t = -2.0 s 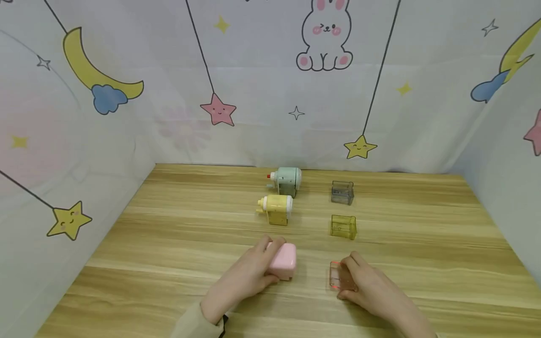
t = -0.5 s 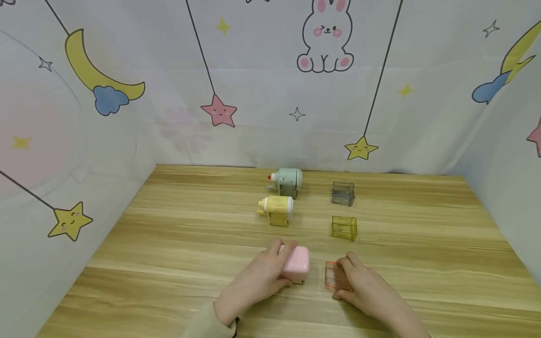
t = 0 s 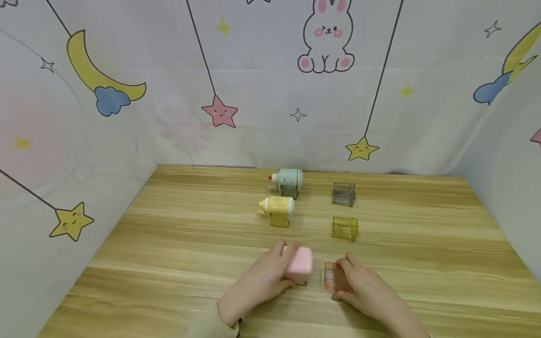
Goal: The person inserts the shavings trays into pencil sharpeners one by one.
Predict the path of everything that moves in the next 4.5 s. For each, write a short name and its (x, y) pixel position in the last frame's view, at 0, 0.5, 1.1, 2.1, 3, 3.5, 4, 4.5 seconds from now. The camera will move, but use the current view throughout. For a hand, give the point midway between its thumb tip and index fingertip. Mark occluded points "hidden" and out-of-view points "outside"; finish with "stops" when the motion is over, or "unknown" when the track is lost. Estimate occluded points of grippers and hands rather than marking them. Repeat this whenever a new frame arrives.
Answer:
pink pencil sharpener: (298, 265) (300, 265) (303, 265) (307, 266) stops
left hand: (292, 263) (295, 263) (297, 263) (302, 264) stops
right hand: (327, 279) (325, 278) (323, 278) (320, 277) (319, 277) (318, 274) stops

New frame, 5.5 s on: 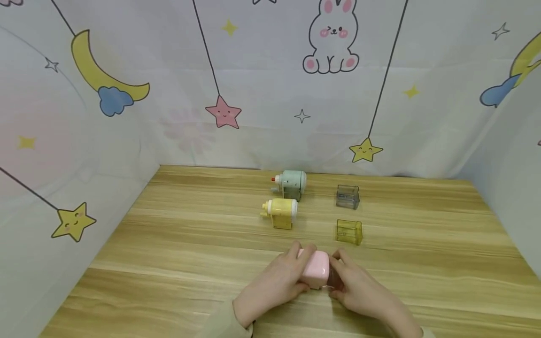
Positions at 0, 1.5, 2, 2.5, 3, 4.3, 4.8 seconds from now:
left hand: (307, 266) (304, 265) (304, 265) (304, 265) (304, 265) (314, 263) (305, 241)
right hand: (320, 274) (321, 275) (317, 275) (315, 274) (314, 274) (311, 271) (325, 256)

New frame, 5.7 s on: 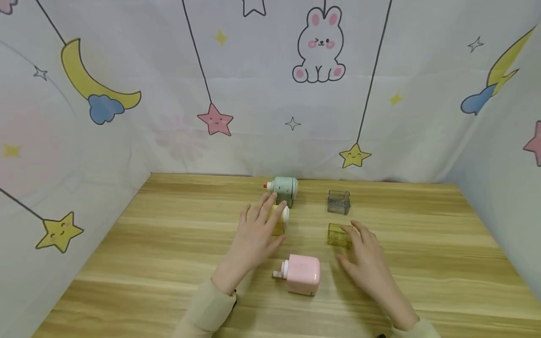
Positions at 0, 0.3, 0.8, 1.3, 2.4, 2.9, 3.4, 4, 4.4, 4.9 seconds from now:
yellow pencil sharpener: (278, 218) (278, 218) (278, 218) (278, 218) (278, 217) (278, 215) (278, 215) (283, 216) (289, 218) (291, 219)
clear yellow shavings tray: (340, 235) (340, 235) (340, 235) (340, 235) (338, 234) (337, 233) (335, 233) (330, 232) (328, 232) (325, 232)
right hand: (333, 238) (330, 237) (329, 235) (331, 234) (335, 232) (335, 230) (334, 232) (328, 231) (327, 230) (322, 230)

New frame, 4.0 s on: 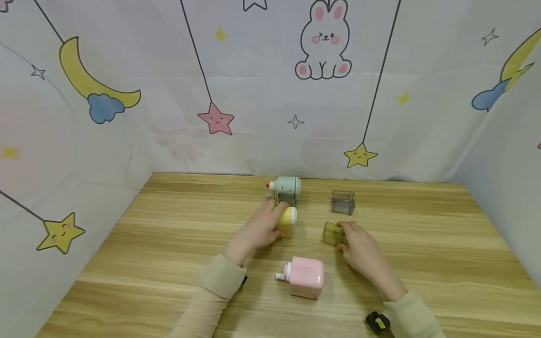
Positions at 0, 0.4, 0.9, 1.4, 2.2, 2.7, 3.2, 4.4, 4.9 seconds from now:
yellow pencil sharpener: (286, 221) (291, 222) (294, 223) (297, 224) (301, 225) stops
clear yellow shavings tray: (335, 234) (332, 233) (329, 234) (326, 234) (323, 234) (322, 235) stops
left hand: (282, 219) (286, 221) (289, 221) (292, 222) (297, 223) stops
right hand: (333, 232) (331, 232) (326, 232) (323, 232) (320, 232) (319, 232) (318, 232) (315, 229) (312, 228)

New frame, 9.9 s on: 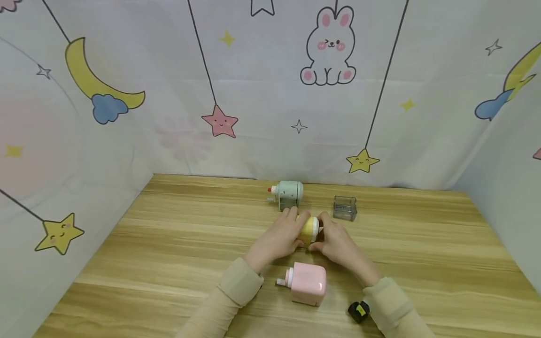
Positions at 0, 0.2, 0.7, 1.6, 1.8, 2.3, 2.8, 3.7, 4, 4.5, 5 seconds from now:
left hand: (301, 228) (301, 228) (300, 228) (300, 228) (300, 228) (300, 228) (300, 228) (304, 227) (307, 222) (305, 211) (303, 201)
right hand: (306, 234) (306, 234) (305, 234) (305, 233) (305, 234) (304, 233) (304, 233) (302, 231) (302, 233) (306, 229) (321, 218)

